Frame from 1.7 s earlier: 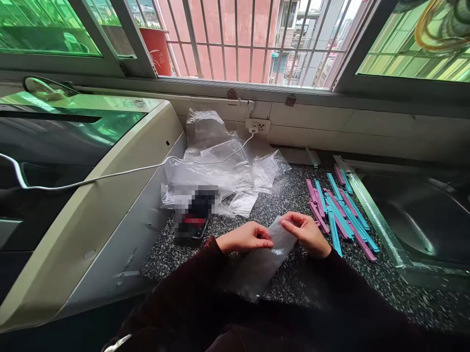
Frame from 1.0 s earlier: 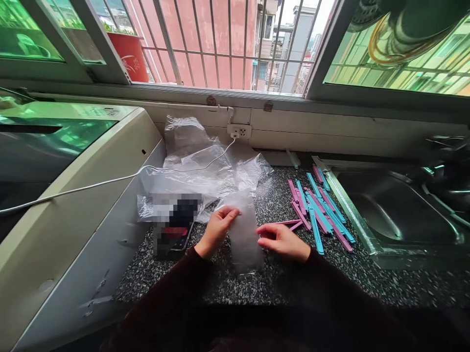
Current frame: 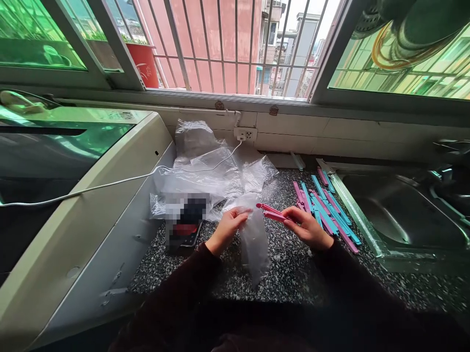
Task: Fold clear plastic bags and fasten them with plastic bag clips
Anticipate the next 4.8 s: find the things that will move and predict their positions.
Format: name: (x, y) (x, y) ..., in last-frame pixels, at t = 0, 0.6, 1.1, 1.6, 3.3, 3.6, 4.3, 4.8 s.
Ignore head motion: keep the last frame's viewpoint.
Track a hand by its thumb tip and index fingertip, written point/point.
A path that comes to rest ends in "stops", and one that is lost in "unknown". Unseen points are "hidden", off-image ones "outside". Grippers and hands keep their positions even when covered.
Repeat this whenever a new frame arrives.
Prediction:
narrow folded clear plastic bag: (253, 242) (255, 249) (251, 252) (251, 251) (251, 253) (253, 252) (249, 253) (250, 252)
pink plastic bag clip: (273, 212) (262, 221) stops
left hand: (250, 214)/(253, 211) (256, 218)/(253, 221) (257, 216)/(252, 222) (257, 215)/(250, 222) (253, 211)/(248, 224) (246, 206)/(249, 224) (250, 211)/(250, 225) (250, 210)/(250, 224)
right hand: (283, 221)/(281, 220) (271, 226)/(267, 222) (268, 227)/(264, 224) (267, 228)/(263, 224) (267, 228)/(267, 223) (269, 227)/(268, 227) (270, 228)/(268, 228) (272, 229)/(265, 225)

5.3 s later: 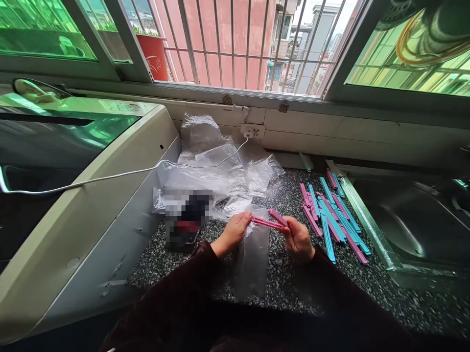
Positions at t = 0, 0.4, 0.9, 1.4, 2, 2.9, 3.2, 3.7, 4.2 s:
pink plastic bag clip: (272, 222) (284, 221) (288, 217) (286, 220) (285, 217) (278, 224) (273, 225) (265, 223) (259, 219)
left hand: (254, 210)/(249, 224) (250, 207)/(245, 221) (247, 205)/(245, 219) (245, 204)/(248, 218) (262, 223)/(259, 229) (259, 217)/(258, 222) (260, 217)/(259, 224) (260, 218)/(255, 228) (260, 221)/(261, 222)
right hand: (284, 228)/(275, 223) (293, 225)/(287, 221) (301, 217)/(291, 214) (285, 224)/(284, 217) (285, 221)/(284, 216) (282, 230)/(282, 221) (283, 230)/(281, 221) (283, 231)/(280, 223) (280, 228)/(273, 219)

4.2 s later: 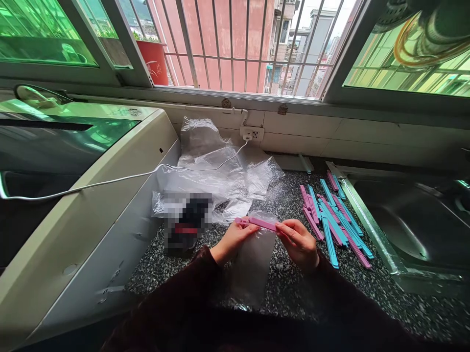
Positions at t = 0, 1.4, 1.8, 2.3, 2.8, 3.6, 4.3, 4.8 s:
narrow folded clear plastic bag: (253, 262) (247, 261) (245, 263) (245, 264) (263, 238) (255, 246) (274, 218) (295, 160)
pink plastic bag clip: (259, 223) (265, 227) (263, 230) (264, 231) (279, 210) (256, 211) (287, 190) (311, 164)
left hand: (260, 225)/(261, 226) (254, 218)/(251, 225) (258, 222)/(255, 227) (260, 223)/(255, 230) (267, 236)/(261, 248) (248, 213)/(247, 215) (289, 204)/(283, 202) (280, 159)/(281, 162)
right hand: (281, 232)/(273, 223) (272, 237)/(271, 228) (270, 238)/(271, 242) (269, 238)/(270, 242) (288, 221)/(287, 226) (264, 245)/(268, 248) (303, 197)/(298, 195) (313, 162)/(315, 164)

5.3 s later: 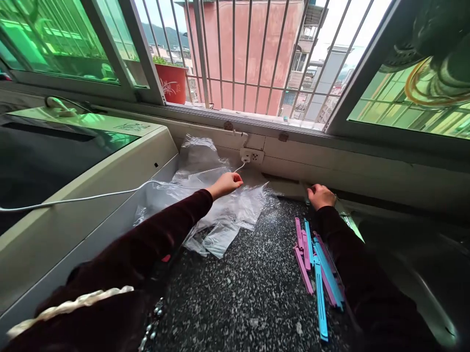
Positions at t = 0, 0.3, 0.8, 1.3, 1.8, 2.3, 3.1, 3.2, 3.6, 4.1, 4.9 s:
large clear plastic bag: hidden (223, 207) (207, 212) (246, 247) (239, 337) (255, 342) (259, 319) (256, 316) (243, 289) (234, 290) (233, 278)
left hand: (241, 184)/(242, 186) (211, 208)/(210, 208) (193, 216)/(197, 200) (213, 241)/(218, 242) (216, 253)/(207, 256) (215, 293)/(213, 292) (291, 265)/(287, 239) (292, 254)/(285, 249) (248, 222)/(240, 221) (238, 211)/(233, 211) (216, 232)/(218, 231)
right hand: (308, 190)/(310, 190) (260, 207)/(260, 207) (220, 205)/(221, 206) (288, 286)/(287, 290) (280, 290)/(287, 296) (298, 289)/(302, 286) (303, 251)/(302, 241) (300, 253)/(298, 238) (298, 246)/(304, 245) (286, 231)/(290, 232) (283, 246)/(285, 246)

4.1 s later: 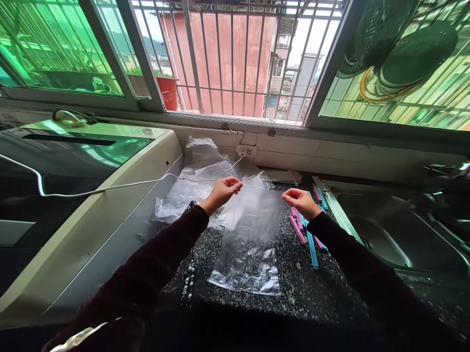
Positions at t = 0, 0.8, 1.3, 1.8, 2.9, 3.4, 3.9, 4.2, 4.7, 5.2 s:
large clear plastic bag: (249, 240) (248, 228) (245, 244) (247, 239) (253, 242) (255, 239) (263, 240) (261, 232) (254, 244) (250, 240)
left hand: (245, 185)/(240, 187) (231, 201)/(231, 202) (219, 229)/(224, 230) (216, 233)/(227, 210) (235, 219)/(237, 221) (224, 216)/(230, 207) (276, 222)/(276, 220) (263, 208)/(261, 209) (248, 218)/(239, 214) (245, 216)/(238, 219)
right hand: (281, 196)/(284, 199) (280, 203)/(281, 204) (273, 238)/(272, 221) (267, 226)/(268, 225) (280, 218)/(280, 219) (280, 217)/(281, 219) (278, 218)/(281, 216) (295, 211)/(279, 216) (273, 219)/(273, 222) (269, 217)/(272, 221)

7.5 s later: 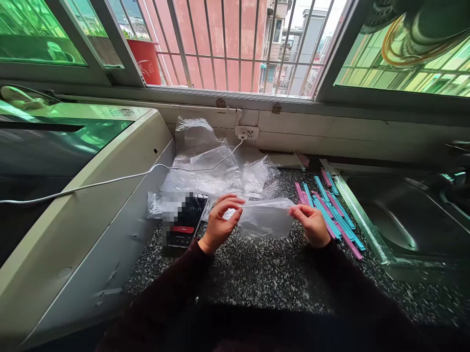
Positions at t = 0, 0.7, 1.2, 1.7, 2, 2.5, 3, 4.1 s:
large clear plastic bag: (264, 217) (256, 234) (255, 235) (261, 217) (256, 226) (254, 240) (258, 241) (253, 222)
left hand: (241, 209)/(241, 212) (243, 211)/(244, 211) (243, 208)/(240, 200) (246, 209)/(244, 213) (244, 210)/(244, 214) (247, 214)/(247, 220) (256, 218)/(254, 222) (249, 211)/(247, 215)
right hand: (291, 207)/(289, 214) (271, 231)/(271, 227) (269, 240)/(278, 243) (274, 232)/(276, 234) (272, 236)/(270, 231) (273, 218)/(271, 223) (276, 216)/(278, 220) (260, 245)/(262, 242)

